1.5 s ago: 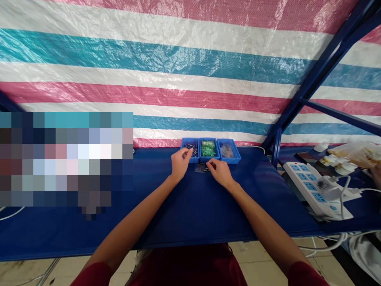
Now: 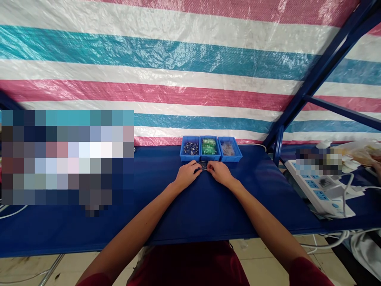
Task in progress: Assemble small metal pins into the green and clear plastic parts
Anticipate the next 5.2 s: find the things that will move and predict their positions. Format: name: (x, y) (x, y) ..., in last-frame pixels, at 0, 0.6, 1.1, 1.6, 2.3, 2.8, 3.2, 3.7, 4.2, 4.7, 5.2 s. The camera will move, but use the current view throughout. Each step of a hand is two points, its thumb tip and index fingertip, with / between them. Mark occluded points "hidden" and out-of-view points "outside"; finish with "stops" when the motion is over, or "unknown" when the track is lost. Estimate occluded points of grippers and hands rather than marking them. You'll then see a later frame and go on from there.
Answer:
left hand: (201, 170)/(201, 170) (201, 170)/(201, 170) (201, 168)/(201, 169) (197, 162)/(198, 164) (197, 162)/(198, 164) (196, 162)/(197, 163) (197, 162)/(198, 161) (197, 162)/(197, 168) (199, 163)/(200, 162) (196, 161)/(197, 161) (195, 161)/(199, 161)
right hand: (208, 169)/(208, 170) (206, 171)/(206, 171) (205, 169)/(205, 169) (207, 163)/(206, 164) (208, 161)/(206, 164) (206, 163)/(205, 164) (207, 162)/(205, 166) (205, 163)/(203, 165) (205, 163)/(205, 169) (208, 160)/(206, 165) (208, 160)/(206, 164)

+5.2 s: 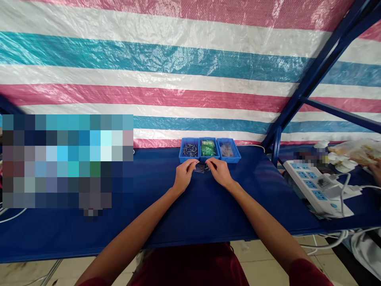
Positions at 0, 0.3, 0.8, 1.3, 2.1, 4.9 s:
right hand: (207, 161)/(205, 166) (204, 165)/(202, 165) (205, 163)/(204, 167) (203, 166)/(202, 169) (202, 168)/(201, 169) (204, 169)/(201, 168)

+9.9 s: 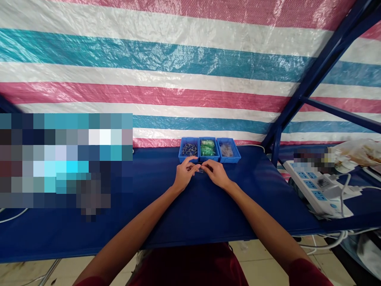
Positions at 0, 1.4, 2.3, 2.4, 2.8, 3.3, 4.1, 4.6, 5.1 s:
left hand: (200, 165)/(198, 160) (196, 162)/(198, 160) (199, 165)/(199, 164) (200, 165)/(200, 165) (197, 163)/(198, 168) (197, 163)/(199, 163) stops

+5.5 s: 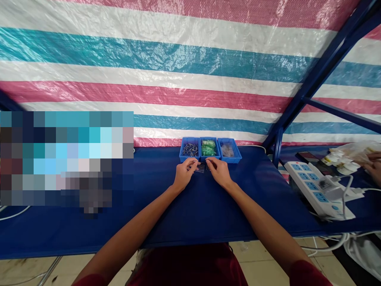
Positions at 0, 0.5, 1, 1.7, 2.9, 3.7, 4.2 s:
left hand: (198, 163)/(198, 162) (199, 165)/(201, 163) (197, 163)/(198, 161) (198, 163)/(197, 164) (195, 161)/(197, 163) (193, 143)/(191, 140) (201, 172)/(203, 169)

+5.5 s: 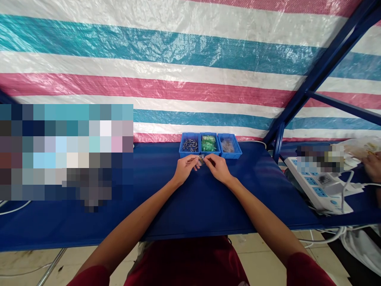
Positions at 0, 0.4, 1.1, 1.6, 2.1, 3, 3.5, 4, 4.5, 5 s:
left hand: (199, 159)/(200, 160) (200, 160)/(200, 163) (198, 157)/(198, 158) (200, 161)/(199, 159) (197, 157)/(197, 155) (200, 159)/(197, 167) (197, 157)/(200, 158) (199, 159)/(195, 154) (199, 159)/(197, 156) (199, 158)/(198, 162)
right hand: (205, 159)/(204, 163) (205, 160)/(204, 163) (204, 161)/(202, 161) (206, 160)/(202, 159) (204, 161)/(202, 162) (205, 161)/(201, 160) (204, 161)/(202, 162) (207, 159)/(202, 156) (204, 161)/(202, 160) (208, 159)/(202, 156)

